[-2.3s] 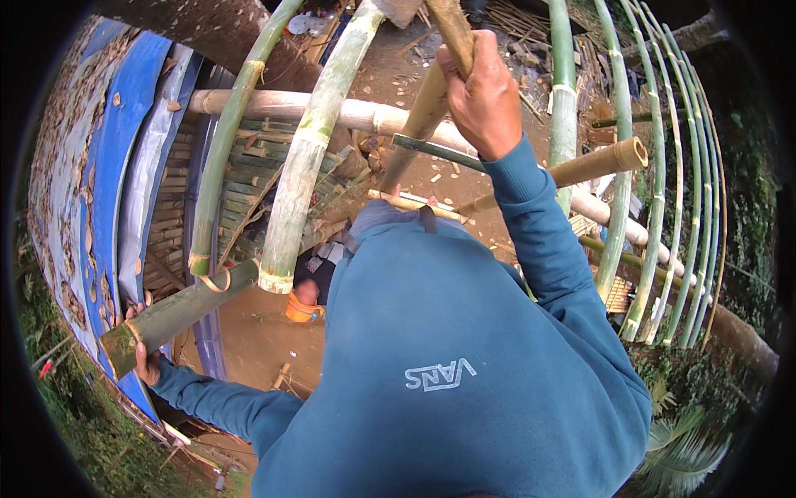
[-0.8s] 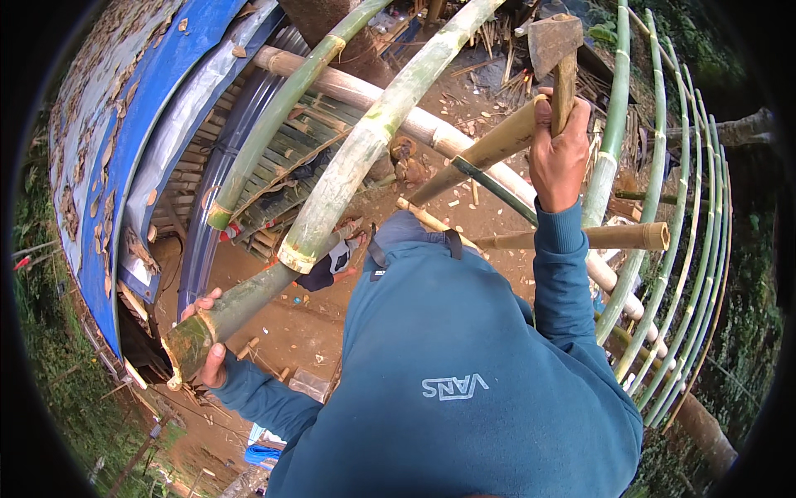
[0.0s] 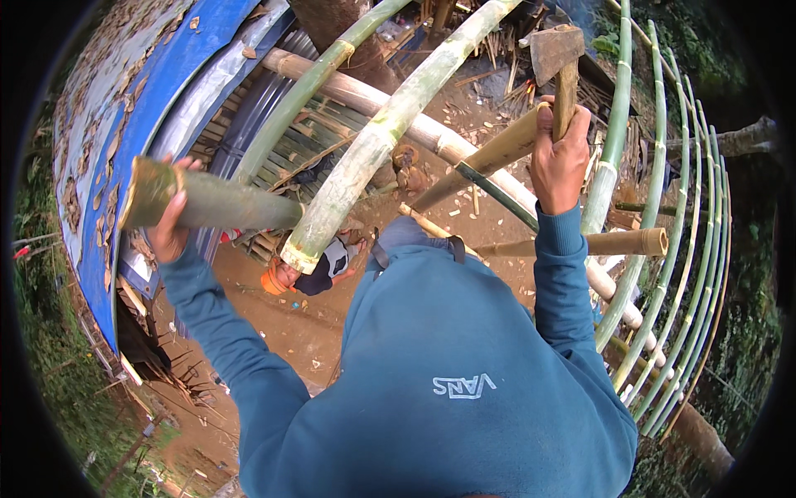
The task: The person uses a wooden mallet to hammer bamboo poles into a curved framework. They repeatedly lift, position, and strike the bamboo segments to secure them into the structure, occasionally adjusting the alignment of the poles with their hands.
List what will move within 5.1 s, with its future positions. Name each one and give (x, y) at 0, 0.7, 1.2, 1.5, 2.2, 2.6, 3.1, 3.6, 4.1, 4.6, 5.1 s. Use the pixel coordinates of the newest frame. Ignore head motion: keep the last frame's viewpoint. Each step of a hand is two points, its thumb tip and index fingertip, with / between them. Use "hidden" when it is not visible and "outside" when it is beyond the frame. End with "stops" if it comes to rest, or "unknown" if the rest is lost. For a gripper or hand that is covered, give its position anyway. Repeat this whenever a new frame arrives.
wooden-handled hatchet: (565, 87) (563, 84) (549, 80) (540, 75) (647, 326) (609, 263) (597, 263) (586, 263) (576, 263) (593, 250) (593, 251)
split dark green bamboo length: (224, 203) (330, 77) (337, 78) (357, 38) (415, 15) stops
left hand: (181, 195)/(169, 155) (340, 1)/outside (342, 1)/outside (389, 29)/(331, 13) (521, 141)/(514, 122) (514, 138)/(510, 120) (500, 132)/(499, 120) (533, 130)/(527, 91) (519, 119)/(517, 101) (488, 97)/(488, 80) (428, 64)/(429, 50)
right hand: (542, 110)/(560, 111) (541, 113)/(562, 113) (534, 123)/(557, 112) (529, 121)/(557, 115) (639, 311)/(634, 313) (602, 261)/(604, 269) (576, 249)/(578, 254) (578, 250)/(584, 252) (573, 255)/(580, 255) (581, 253)/(586, 256) (581, 255)/(585, 257)

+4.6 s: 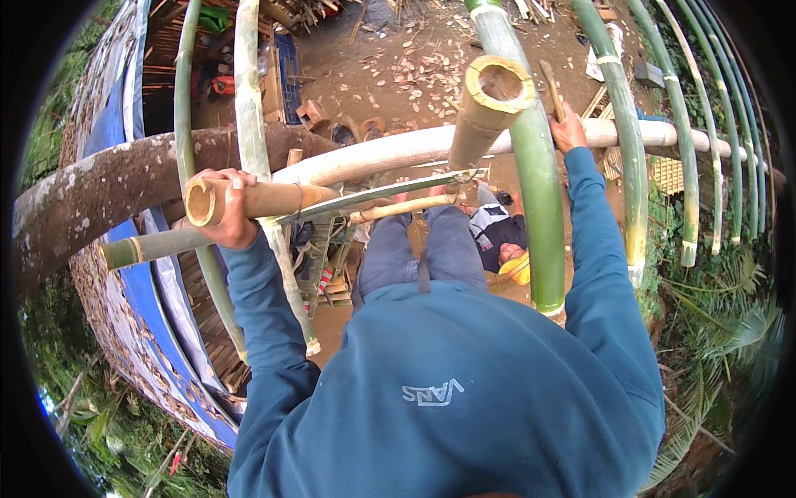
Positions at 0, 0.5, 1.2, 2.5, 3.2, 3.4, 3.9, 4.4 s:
wooden-handled hatchet: (556, 100) (556, 102) (558, 103) (569, 108) (564, 107) (562, 104) (563, 104) (573, 101)
left hand: (233, 182)/(217, 173) (193, 209)/(184, 198) (182, 218)/(172, 208) (172, 229)/(161, 220) (172, 225)/(160, 214) (168, 226)/(159, 211) (165, 228)/(157, 210) (174, 227)/(163, 214)

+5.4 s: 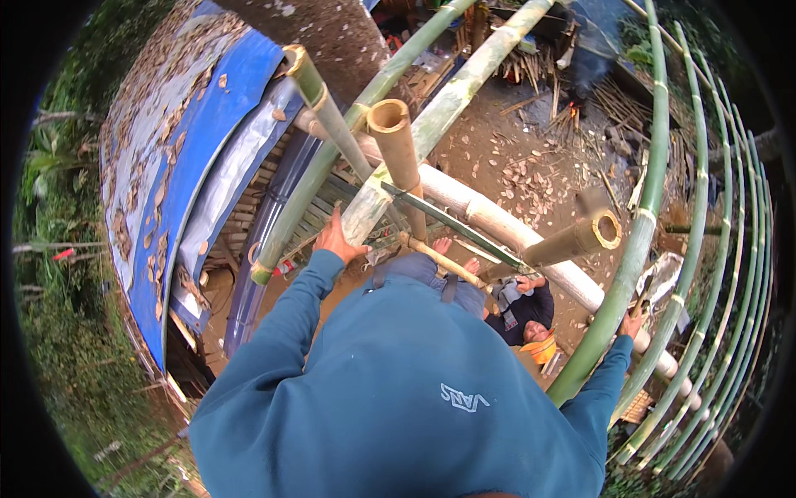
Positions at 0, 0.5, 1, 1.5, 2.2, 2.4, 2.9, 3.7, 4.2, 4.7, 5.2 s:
wooden-handled hatchet: (641, 303) (640, 298) (640, 298) (641, 297) (641, 301) (641, 298) (642, 303) (635, 306) (638, 299) (597, 302) (573, 270)
split dark green bamboo length: (338, 128) (338, 128) (342, 123) (330, 151) (305, 128) stops
left hand: (365, 247)/(338, 220) (365, 245)/(338, 221) (353, 102)/(326, 73) (312, 121)/(339, 76) (353, 244)/(335, 206) (354, 240)/(327, 205) (418, 113)/(404, 107) (364, 96)/(358, 91) (373, 92)/(367, 89) (393, 96)/(386, 83) (330, 273)/(308, 233)
right hand: (624, 307)/(630, 306) (628, 303)/(633, 303) (628, 303)/(633, 303) (627, 303)/(632, 305) (628, 306)/(633, 306) (626, 304)/(631, 308) (627, 307)/(632, 305) (620, 309)/(624, 312) (624, 301)/(628, 305) (580, 295)/(578, 295) (540, 260)/(556, 257)

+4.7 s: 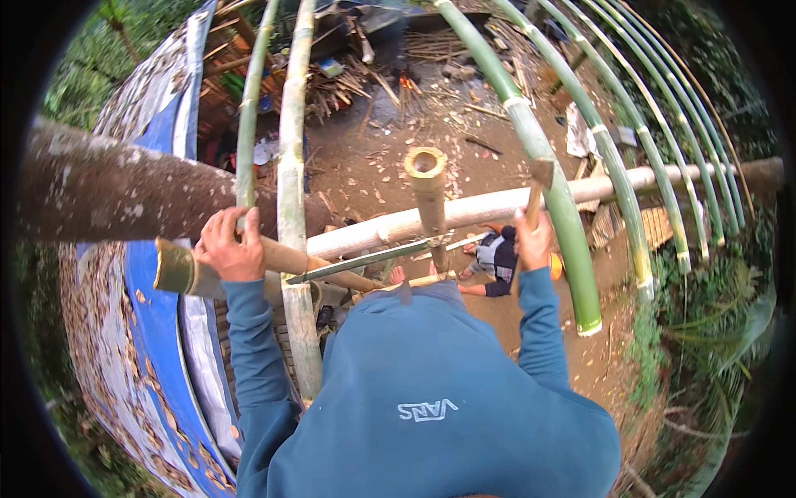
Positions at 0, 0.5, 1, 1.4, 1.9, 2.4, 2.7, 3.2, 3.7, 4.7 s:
wooden-handled hatchet: (535, 202) (488, 202) (463, 197) (471, 194) (467, 192) (455, 192) (455, 188) (521, 288) (586, 275) (508, 251)
pale mottled bamboo pole: (292, 137) (292, 137) (282, 191) (276, 184) (230, 215) (206, 171) (303, 109) (462, 65) (457, 134) (416, 120)
left hand: (251, 212)/(240, 208) (334, 370)/(293, 357) (322, 382)/(285, 365) (323, 377)/(281, 376) (251, 413)/(223, 396) (179, 457)/(149, 384) (278, 344)/(259, 287) (551, 154)/(489, 138) (522, 235)/(480, 214) (402, 115)/(396, 120)
right hand: (518, 211)/(517, 212) (456, 221)/(469, 206) (427, 207)/(453, 180) (433, 205)/(462, 172) (428, 207)/(460, 175) (421, 207)/(449, 186) (422, 201)/(446, 186) (561, 234)/(544, 230) (558, 269)/(569, 273) (498, 267)/(509, 265)

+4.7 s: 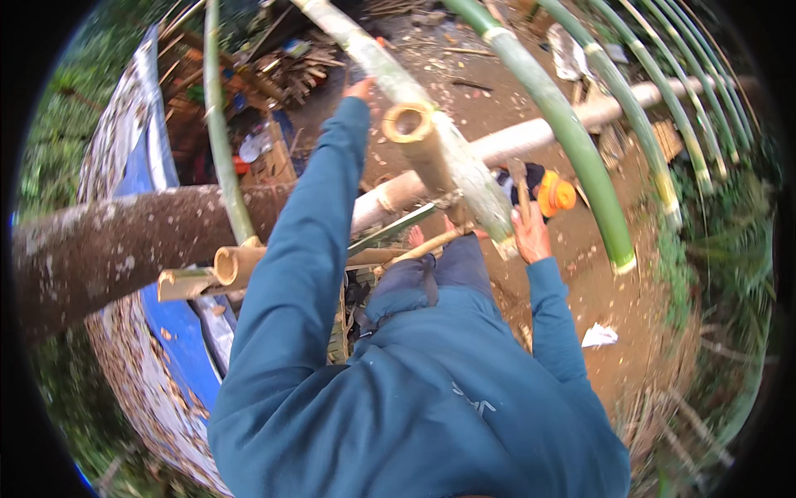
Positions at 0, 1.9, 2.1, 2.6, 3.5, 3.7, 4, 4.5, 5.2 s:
wooden-handled hatchet: (522, 194) (497, 202) (493, 202) (500, 208) (490, 211) (489, 210) (486, 207) (491, 211) (512, 247)
pale mottled bamboo pole: (392, 77) (403, 81) (403, 86) (406, 89) (403, 89) (402, 82) (397, 84) (379, 56) (394, 67)
left hand: (375, 76)/(370, 83) (409, 101)/(398, 106) (386, 136)/(376, 138) (394, 187)/(380, 197) (386, 209)/(379, 201) (383, 208)/(377, 200) (388, 207)/(380, 198) (388, 208)/(380, 202) (389, 192)/(378, 191)
right hand: (516, 213)/(527, 209) (486, 218)/(509, 213) (483, 218)/(506, 212) (486, 222)/(511, 217) (478, 226)/(503, 222) (478, 226)/(503, 223) (478, 225)/(503, 217) (477, 225)/(502, 219) (498, 263)/(520, 254)

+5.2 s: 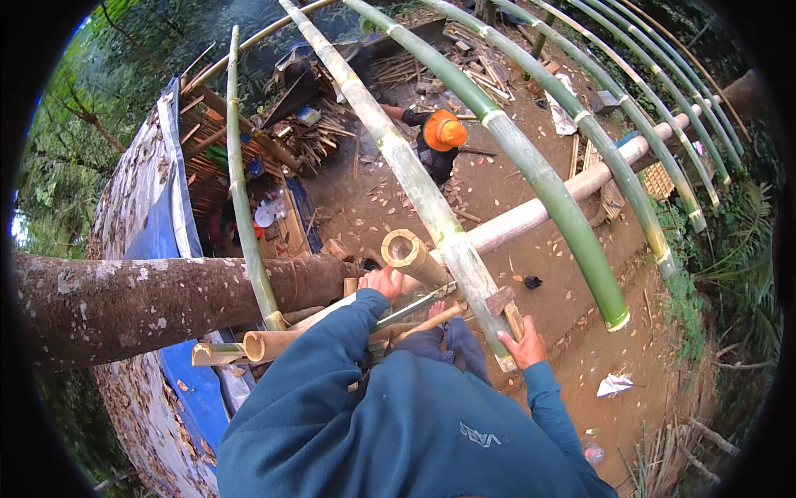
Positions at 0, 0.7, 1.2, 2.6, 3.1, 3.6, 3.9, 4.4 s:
wooden-handled hatchet: (512, 319) (532, 311) (413, 323) (327, 323) (418, 296) (320, 313) stops
pale mottled bamboo pole: (400, 156) (432, 198) (425, 193) (425, 193) (425, 193) (425, 193) (431, 194) (450, 220)
left hand: (400, 273)/(390, 270) (391, 282)/(392, 282) (429, 309)/(442, 310) (369, 290)/(359, 280) (409, 249)/(399, 246) (330, 298)/(330, 305) (340, 301)/(342, 313) (334, 292)/(338, 306)
right hand: (500, 334)/(521, 324) (519, 318)/(528, 312) (487, 281)/(514, 236) (472, 235)/(488, 185) (463, 243)/(482, 193) (493, 263)/(516, 237) (486, 344)/(517, 310) (511, 357)/(505, 347)

